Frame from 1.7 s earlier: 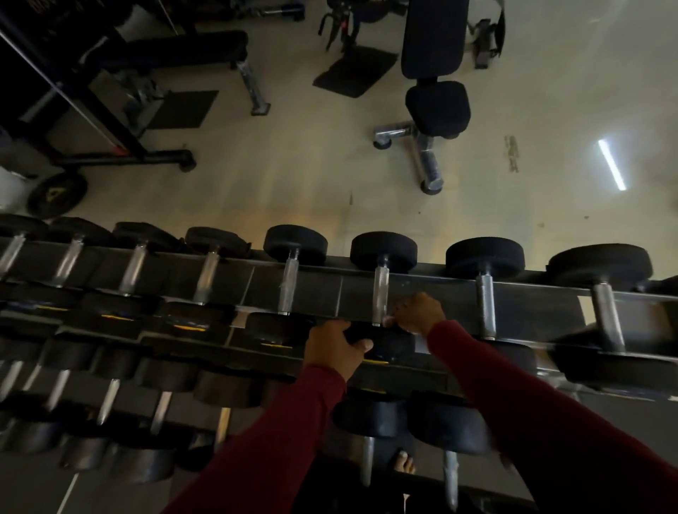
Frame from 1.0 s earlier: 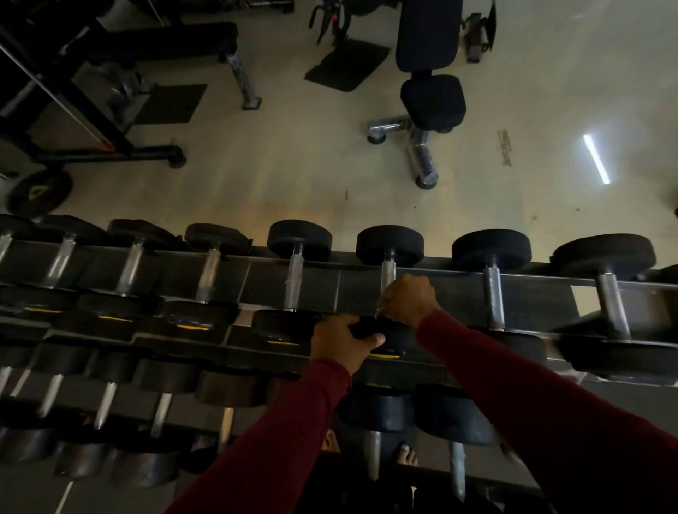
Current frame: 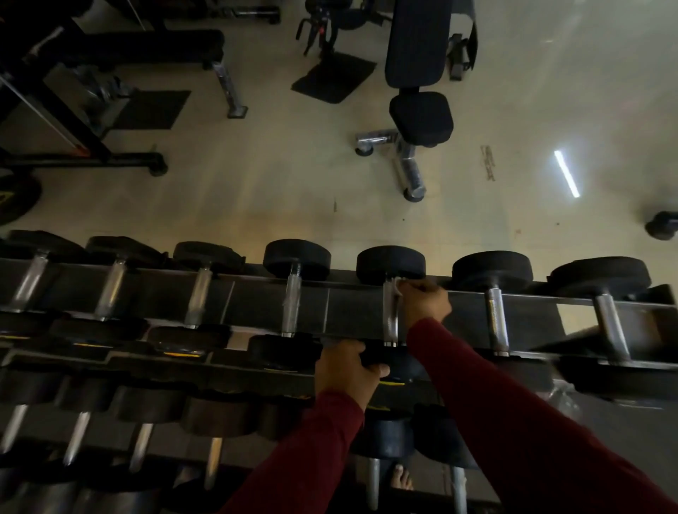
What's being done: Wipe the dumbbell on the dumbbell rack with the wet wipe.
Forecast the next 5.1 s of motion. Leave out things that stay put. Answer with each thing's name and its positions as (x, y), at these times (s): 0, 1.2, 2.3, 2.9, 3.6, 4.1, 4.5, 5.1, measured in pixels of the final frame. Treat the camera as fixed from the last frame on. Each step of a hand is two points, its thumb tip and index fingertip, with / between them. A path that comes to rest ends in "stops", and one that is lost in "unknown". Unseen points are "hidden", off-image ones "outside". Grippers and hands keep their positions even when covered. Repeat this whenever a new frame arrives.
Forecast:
white wet wipe: (398, 286) (383, 281) (386, 288) (389, 328) (463, 315) (465, 311) (456, 322) (393, 311)
left hand: (389, 364)/(368, 349) (391, 364)/(369, 349) (388, 363)/(366, 352) (390, 368)/(368, 347) (422, 352)/(415, 346) (419, 382)/(416, 346) (417, 390)/(407, 341) (389, 377)/(376, 338)
right hand: (399, 282)/(400, 288) (382, 292)/(375, 285) (387, 290)/(385, 292) (391, 322)/(391, 318) (465, 314)/(467, 313) (467, 313)/(470, 313) (456, 320)/(458, 317) (391, 311)/(393, 313)

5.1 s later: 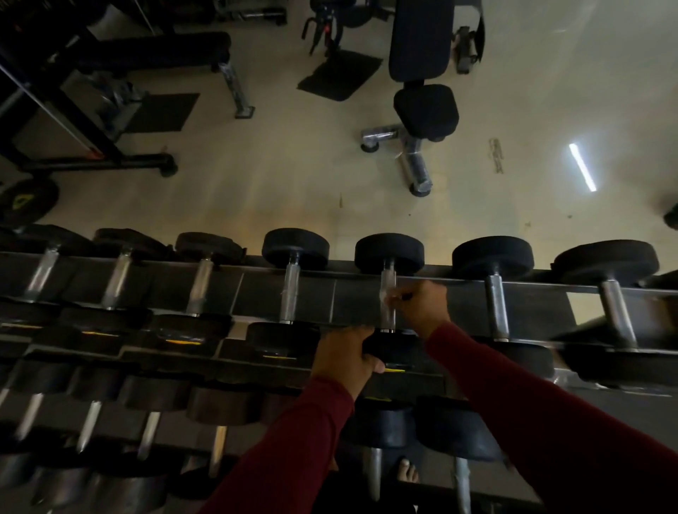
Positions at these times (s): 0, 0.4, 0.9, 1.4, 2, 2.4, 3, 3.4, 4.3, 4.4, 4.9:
white wet wipe: (390, 299) (377, 280) (394, 296) (449, 317) (538, 334) hidden hidden hidden hidden hidden (498, 332)
left hand: (384, 363)/(371, 324) (384, 363)/(376, 327) (383, 365)/(371, 325) (396, 365)/(382, 333) (526, 368)/(497, 346) (523, 366)/(496, 344) (526, 369)/(501, 353) (523, 369)/(499, 352) (522, 362)/(491, 358) (517, 360)/(491, 358) (513, 356)/(478, 350)
right hand: (388, 299)/(390, 301) (385, 275)/(384, 276) (397, 295)/(396, 299) (446, 311)/(447, 306) (536, 329)/(539, 325) (510, 321)/(514, 322) (510, 320)/(516, 325) (508, 325)/(512, 325) (494, 314)/(502, 314) (491, 310)/(499, 308) (500, 335)/(504, 330)

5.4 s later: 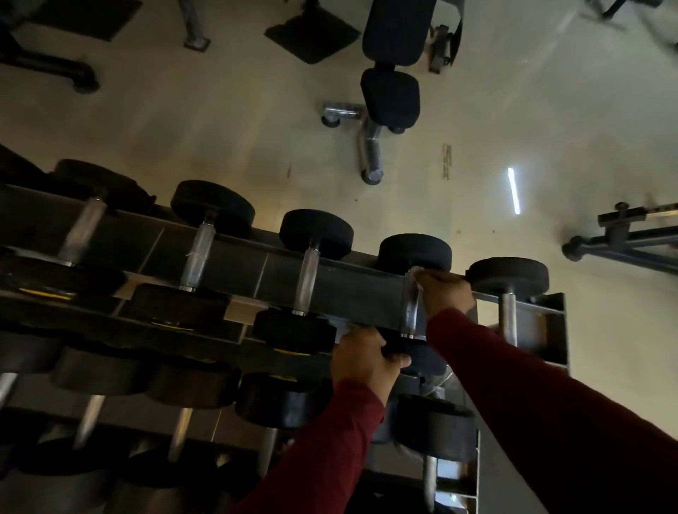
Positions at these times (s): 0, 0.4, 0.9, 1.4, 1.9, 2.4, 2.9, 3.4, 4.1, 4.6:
white wet wipe: (413, 274) (420, 278) (419, 277) (415, 277) (413, 324) (420, 300) (402, 302) (415, 319) (490, 314) (485, 316)
left hand: (408, 350)/(384, 341) (410, 353)/(386, 344) (411, 352)/(386, 345) (412, 354)/(389, 347) (411, 354)/(390, 348) (411, 354)/(393, 350) (411, 353)/(389, 349) (422, 369)/(423, 340) (431, 367)/(434, 349) (444, 380)/(432, 345)
right hand: (415, 268)/(419, 274) (417, 270)/(423, 286) (421, 277)/(421, 279) (418, 274)/(419, 274) (413, 318)/(421, 324) (417, 304)/(423, 304) (414, 300)/(410, 301) (417, 320)/(422, 318) (495, 319)/(494, 319) (491, 322)/(491, 318)

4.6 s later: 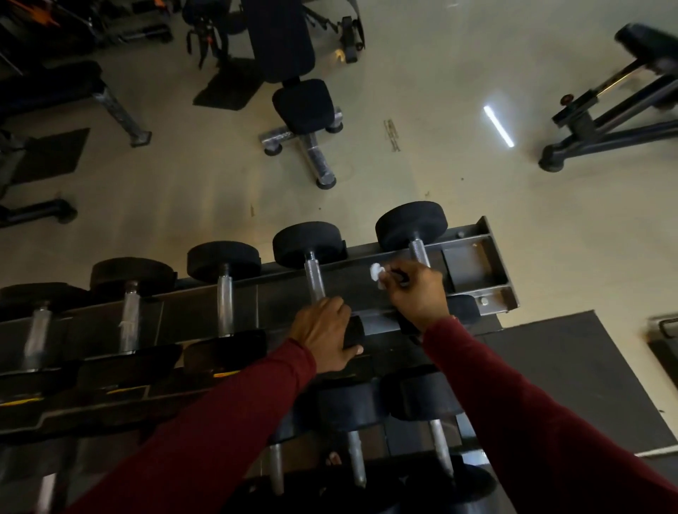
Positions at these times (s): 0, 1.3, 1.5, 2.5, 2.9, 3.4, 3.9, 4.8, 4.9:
white wet wipe: (377, 273) (325, 295) (313, 267) (369, 285) (453, 276) hidden hidden (437, 290) (439, 290)
left hand: (362, 346)/(345, 319) (286, 305)/(295, 310) (288, 305)/(294, 309) (292, 302)/(296, 305) (412, 309)/(394, 304) (427, 298)/(418, 309) (425, 304)/(420, 311) (384, 309)/(380, 321) (385, 310)/(379, 322)
right hand: (384, 276)/(384, 273) (334, 298)/(336, 297) (322, 267)/(322, 260) (376, 288)/(372, 285) (449, 280)/(446, 271) (440, 283)/(448, 284) (441, 284)/(448, 284) (439, 286)/(450, 288) (438, 286)/(446, 289)

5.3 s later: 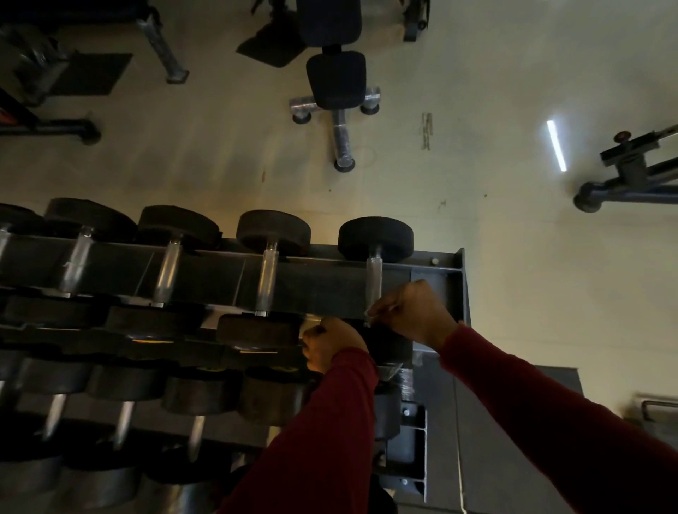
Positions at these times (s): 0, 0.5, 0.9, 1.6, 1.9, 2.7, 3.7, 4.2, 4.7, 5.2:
white wet wipe: (371, 316) (370, 311) (378, 264) (376, 264) (373, 266) (365, 259) (378, 275) (367, 276) (424, 300) (432, 293)
left hand: (325, 323)/(320, 328) (326, 322)/(323, 328) (325, 323)/(321, 330) (326, 324)/(325, 328) (326, 324)/(326, 328) (326, 321)/(323, 327) (322, 321)/(324, 326) (330, 316)/(329, 321) (404, 366)/(401, 324) (404, 360)/(398, 327)
right hand: (377, 317)/(373, 310) (376, 316)/(372, 306) (385, 261)/(384, 257) (383, 262)/(385, 256) (382, 267)/(377, 266) (382, 283)/(372, 261) (385, 269)/(379, 272) (371, 281)/(370, 284) (425, 301)/(431, 295) (435, 295)/(437, 289)

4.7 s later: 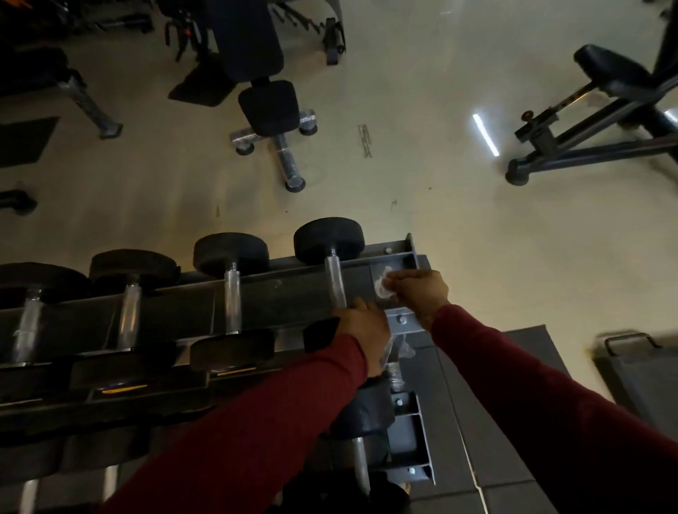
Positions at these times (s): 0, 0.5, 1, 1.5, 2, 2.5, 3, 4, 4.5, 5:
white wet wipe: (382, 285) (387, 276) (349, 274) (340, 306) (335, 304) (229, 330) outside hidden hidden hidden
left hand: (377, 349)/(366, 311) (375, 343)/(364, 315) (379, 352)/(361, 311) (332, 335)/(316, 317) (306, 337)/(307, 336) (169, 367)/(171, 356) outside unknown
right hand: (383, 285)/(387, 278) (390, 277)/(391, 272) (350, 269)/(351, 269) (337, 302)/(346, 305) (335, 300)/(338, 292) (227, 332)/(216, 323) outside unknown

